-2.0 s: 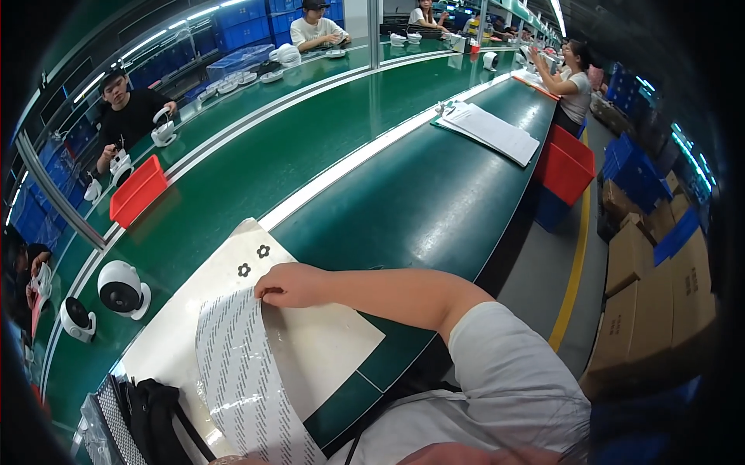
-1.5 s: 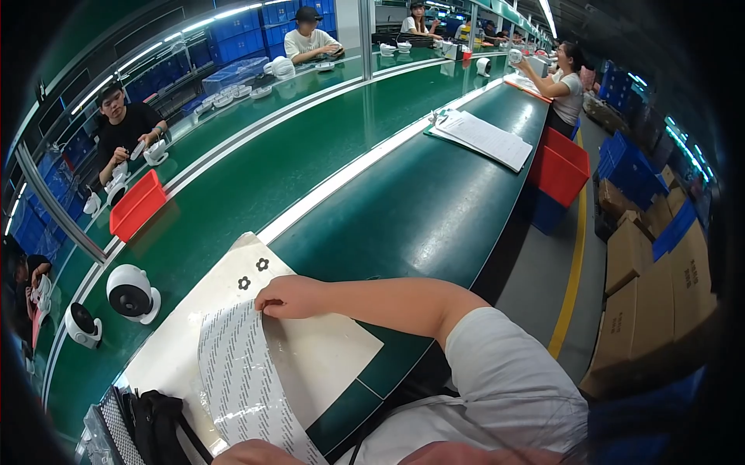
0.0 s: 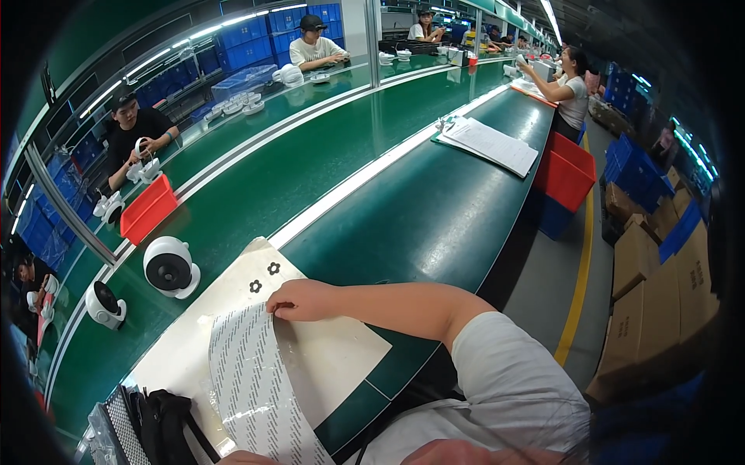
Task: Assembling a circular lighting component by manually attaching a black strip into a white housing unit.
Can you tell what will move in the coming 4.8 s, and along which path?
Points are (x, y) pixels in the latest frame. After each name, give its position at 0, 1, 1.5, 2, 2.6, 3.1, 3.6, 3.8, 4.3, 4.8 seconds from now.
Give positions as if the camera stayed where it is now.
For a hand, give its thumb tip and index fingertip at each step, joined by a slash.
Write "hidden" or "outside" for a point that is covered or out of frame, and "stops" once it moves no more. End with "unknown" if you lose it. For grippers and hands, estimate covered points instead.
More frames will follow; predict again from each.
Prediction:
black adhesive pad sheet with white printed backing: (256, 384) (263, 398) (253, 391) (255, 385) (243, 380) (248, 391) (248, 413) (253, 412) (244, 408) (242, 443)
white round camera unit with base: (106, 305) (106, 305) (106, 305) (106, 305) (106, 305) (106, 305) (106, 305) (106, 305) (148, 248) (178, 357)
left hand: outside outside outside outside (174, 365)/(148, 337) (205, 386)/(193, 367) (172, 391)/(173, 353) (208, 391)/(186, 359) (214, 385)/(197, 354) (210, 445)/(183, 411)
right hand: (282, 312)/(275, 312) (280, 314)/(270, 307) (275, 317)/(266, 309) (270, 316)/(260, 296) (254, 337)/(234, 295) (256, 350)/(237, 341) (240, 349)/(216, 358) (213, 315)/(198, 315) (181, 261)/(187, 245) (181, 329)/(202, 295)

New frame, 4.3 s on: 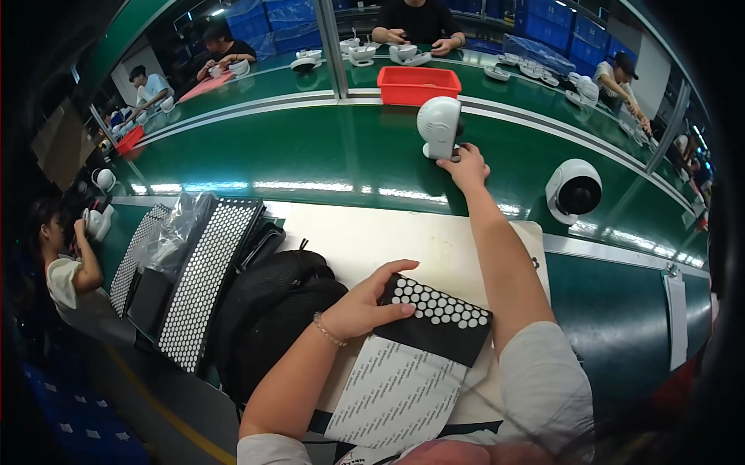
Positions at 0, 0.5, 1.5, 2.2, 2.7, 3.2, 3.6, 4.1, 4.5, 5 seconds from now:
black adhesive pad sheet with white printed backing: (417, 355) (410, 403) (412, 429) (427, 428) (429, 420) (432, 429) (442, 422) (453, 422) stops
white round camera unit with base: (440, 127) (523, 297) (438, 347) (438, 347) (438, 347) (438, 347) (441, 358) (445, 346) (441, 350) (439, 348)
left hand: (414, 313)/(418, 266) (372, 379)/(383, 327) (369, 423)/(363, 399) (376, 418)/(357, 405) (385, 415)/(372, 404) (396, 410)/(388, 403) (414, 413)/(409, 407) (425, 413)/(419, 406) (432, 410)/(422, 402) (430, 407)/(420, 400)
right hand: (441, 162)/(455, 154) (513, 273)/(529, 251) (480, 446)/(472, 409) (494, 402)/(485, 373) (491, 399)/(486, 389) (486, 412)/(478, 414) (495, 346)/(495, 318) (499, 361)/(505, 334) (468, 346)/(462, 323) (463, 344)/(456, 316)

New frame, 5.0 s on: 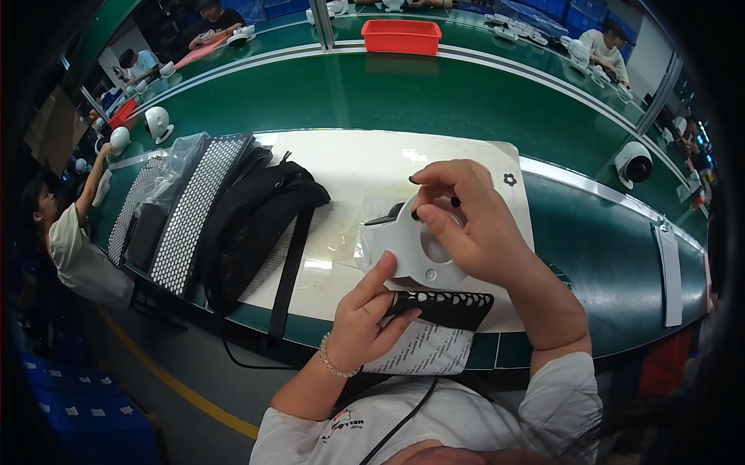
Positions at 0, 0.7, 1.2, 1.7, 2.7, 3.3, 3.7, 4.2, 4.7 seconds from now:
black adhesive pad sheet with white printed backing: (435, 323) (433, 326) (432, 327) (427, 329) (433, 330) (416, 341) (418, 340) (387, 329) (385, 326)
white round camera unit with base: (413, 238) (413, 240) (417, 239) (420, 236) (424, 236) (496, 163) (566, 130) (633, 147) (633, 147)
left hand: (410, 311)/(398, 301) (411, 312)/(405, 298) (412, 314)/(404, 301) (413, 312)/(406, 298) (411, 314)/(390, 307) (384, 326)/(376, 283) (385, 334)/(372, 295) (384, 329)/(379, 298) (375, 317)/(368, 295)
right hand: (432, 215)/(419, 179) (445, 226)/(422, 205) (443, 277)/(443, 270) (440, 298)/(437, 272) (486, 275)/(471, 260) (521, 165)/(518, 149) (539, 158)/(538, 151) (549, 415)/(542, 383) (570, 418)/(562, 385)

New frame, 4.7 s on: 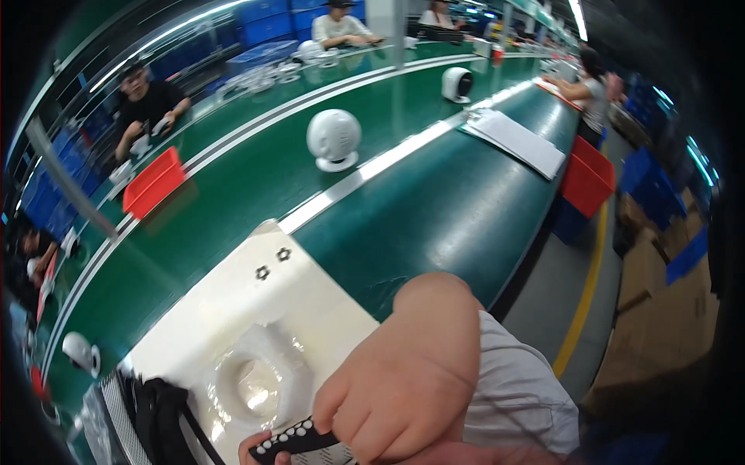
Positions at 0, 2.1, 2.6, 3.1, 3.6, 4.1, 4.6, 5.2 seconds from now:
black adhesive pad sheet with white printed backing: (297, 445) hidden (318, 431) stops
right hand: (453, 461)/(401, 456) (457, 449)/(438, 429) (460, 446)/(437, 431) outside (480, 458)/(426, 461) (466, 456)/outside (432, 451)/outside outside

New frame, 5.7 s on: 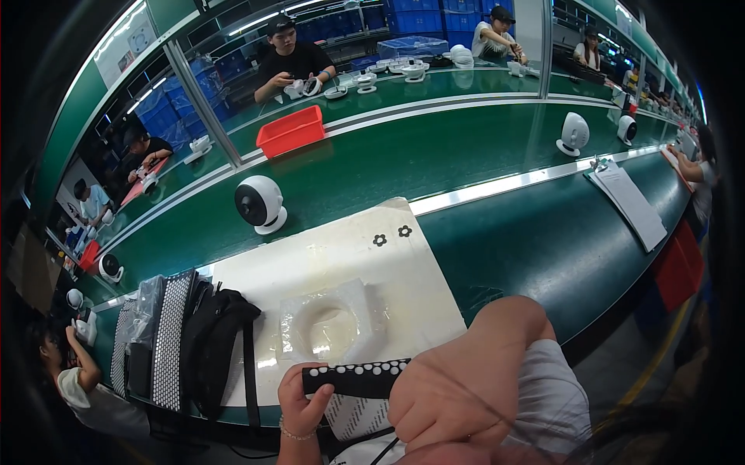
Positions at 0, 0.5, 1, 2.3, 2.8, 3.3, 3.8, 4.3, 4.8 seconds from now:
white round camera unit with base: (260, 205) (260, 205) (260, 205) (260, 205) (260, 205) (260, 205) (260, 205) (353, 164) (357, 164)
right hand: (461, 452)/(430, 440) (446, 456)/outside (398, 328)/(382, 327) (417, 325)/(407, 323) (445, 315)/(433, 313) (451, 314)/(439, 310) (379, 206)/(379, 211) (380, 184)/(378, 177) (386, 192)/(385, 182)

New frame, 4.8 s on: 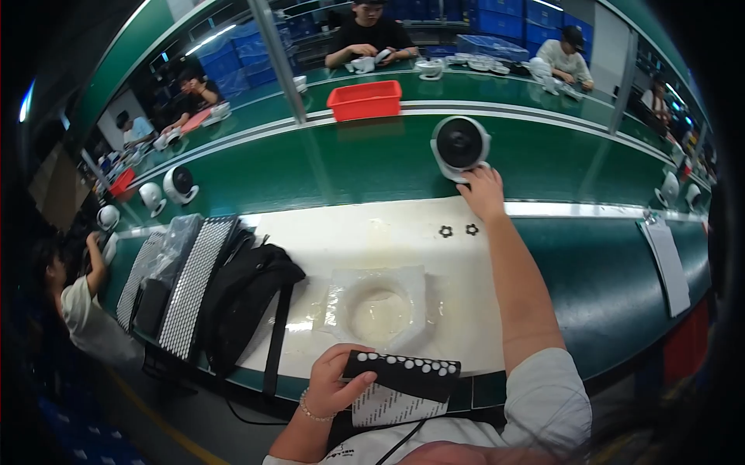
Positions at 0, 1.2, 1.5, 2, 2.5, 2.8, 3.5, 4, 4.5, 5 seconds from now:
black adhesive pad sheet with white printed backing: (402, 385) (386, 342) (382, 338) (381, 336) stops
white round camera unit with base: (460, 146) (470, 176) stops
left hand: (374, 375)/(371, 357) (375, 314)/(389, 287) (393, 329)/(384, 309) (391, 332)/(380, 319) stops
right hand: (463, 183)/(464, 173) (418, 313)/(414, 298) (414, 316)/(413, 305) (406, 323)/(404, 317) stops

